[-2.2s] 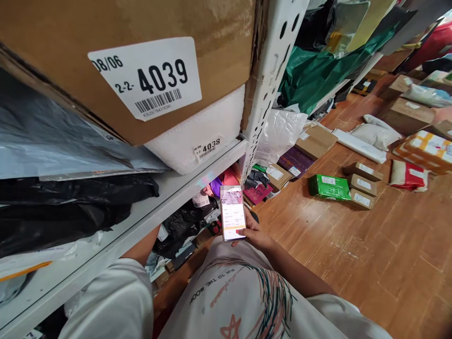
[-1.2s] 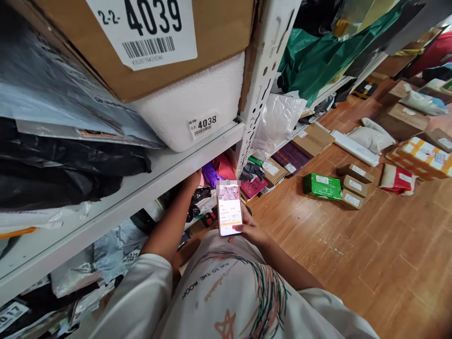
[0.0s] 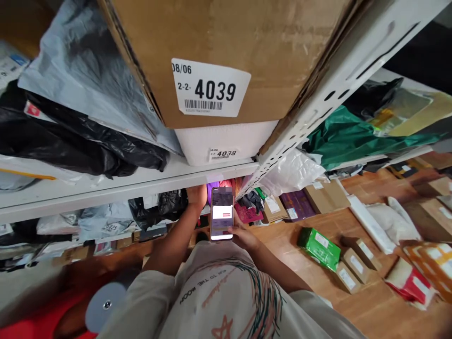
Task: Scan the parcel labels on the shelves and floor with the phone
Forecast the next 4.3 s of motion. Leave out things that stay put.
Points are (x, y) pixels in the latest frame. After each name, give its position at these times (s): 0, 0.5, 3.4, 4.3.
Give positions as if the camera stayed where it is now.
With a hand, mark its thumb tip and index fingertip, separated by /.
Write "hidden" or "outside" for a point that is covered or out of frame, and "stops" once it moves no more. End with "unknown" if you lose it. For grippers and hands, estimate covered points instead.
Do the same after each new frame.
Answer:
smartphone: (222, 213) (229, 213) (222, 201) (221, 200)
left hand: (203, 183)/(204, 178) (211, 197)/(210, 192) unknown
right hand: (228, 230)/(224, 207) (229, 215)/(228, 204) (230, 195)/(219, 191) (228, 192)/(217, 189)

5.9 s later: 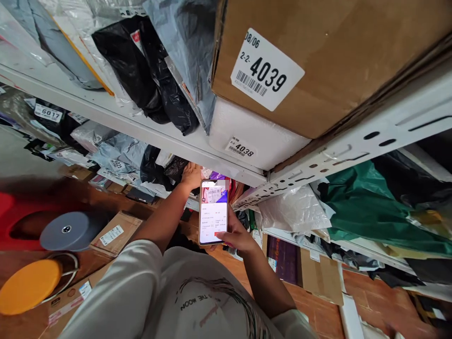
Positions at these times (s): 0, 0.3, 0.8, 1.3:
smartphone: (213, 212) (226, 225) (224, 237) (211, 238)
purple plastic parcel: (218, 177) (218, 177) (220, 188) (227, 193)
left hand: (207, 178)/(200, 170) (211, 175)/(204, 170) (212, 179)/(210, 172) (215, 181)/(216, 183)
right hand: (217, 236)/(216, 204) (226, 251)/(229, 214) (222, 263)/(229, 227) (206, 258)/(219, 231)

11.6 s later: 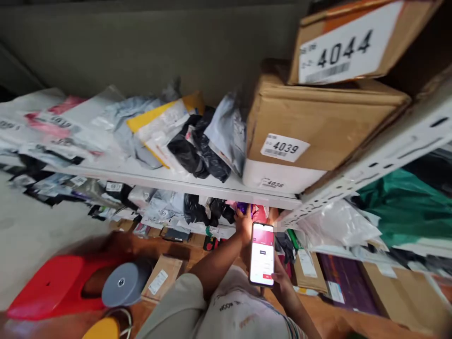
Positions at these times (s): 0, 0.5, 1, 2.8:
smartphone: (262, 254) (245, 259) (241, 260) (231, 299)
right hand: (270, 273)/(264, 243) (254, 267)/(242, 246) (248, 274)/(241, 248) (239, 306)/(228, 281)

